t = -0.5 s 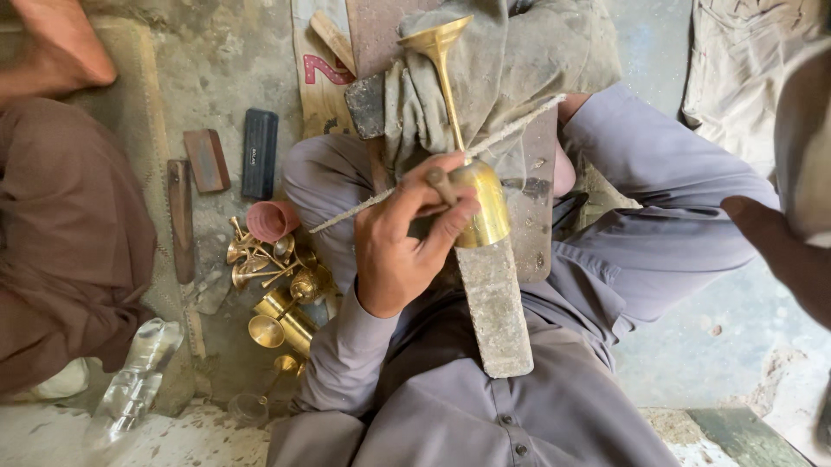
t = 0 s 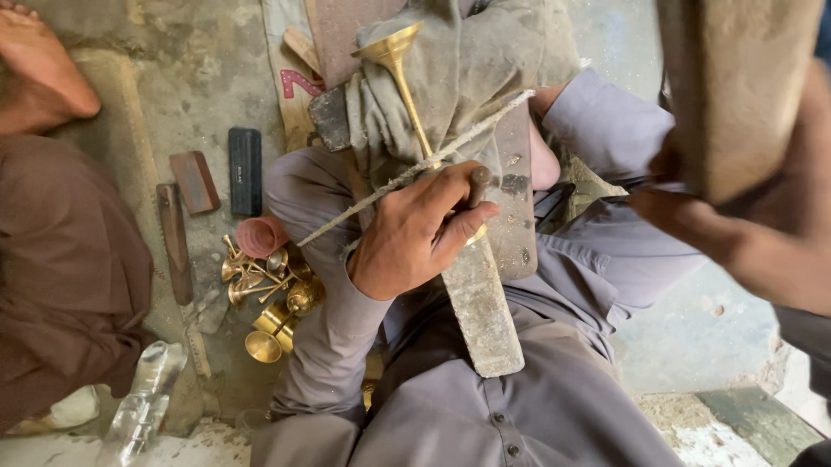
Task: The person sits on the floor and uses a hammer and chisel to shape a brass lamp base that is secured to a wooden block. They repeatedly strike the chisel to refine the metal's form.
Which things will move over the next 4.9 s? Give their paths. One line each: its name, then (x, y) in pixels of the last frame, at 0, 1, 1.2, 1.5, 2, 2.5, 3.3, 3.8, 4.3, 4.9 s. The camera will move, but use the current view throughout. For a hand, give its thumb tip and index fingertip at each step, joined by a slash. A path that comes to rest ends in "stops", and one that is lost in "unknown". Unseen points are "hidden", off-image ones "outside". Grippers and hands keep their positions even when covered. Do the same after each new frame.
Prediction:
wooden mallet stick: (738, 91) (539, 94) (560, 59) (506, 152) (506, 136) (501, 137) (489, 171) (481, 163) (495, 168) (546, 73)
small metal chisel: (476, 184) (477, 186) (475, 186) (472, 201) (470, 198) hidden hidden hidden hidden (460, 194)
long-stemmed brass lamp base: (432, 161) (437, 157) (436, 158) (421, 122) (409, 98) (404, 77) (425, 141) (420, 134) (421, 140) (429, 165)
left hand: (491, 213)/(476, 178) (492, 215)/(478, 184) (492, 215)/(479, 183) (489, 213)/(480, 183) (489, 213)/(472, 182) (482, 220)/(459, 182) (482, 222)/(474, 187) (479, 222)/(468, 191) (477, 222)/(468, 179) (477, 226)/(468, 187)
right hand: (653, 188)/(675, 120) (614, 161)/(608, 112) (619, 154)/(608, 100) (626, 149)/(616, 88) (622, 141)/(608, 94) (609, 162)/(612, 98) (598, 139)/(611, 105) (598, 146)/(605, 110) (610, 150)/(607, 102) (598, 146)/(600, 101)

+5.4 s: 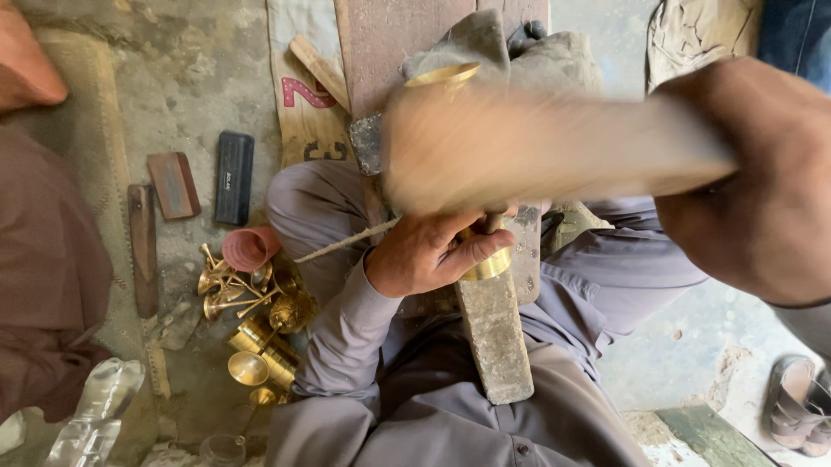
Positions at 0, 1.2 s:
wooden mallet stick: (565, 149) (647, 83)
long-stemmed brass lamp base: (483, 259) (467, 186)
right hand: (648, 170)/(651, 137) (654, 175)/(662, 100)

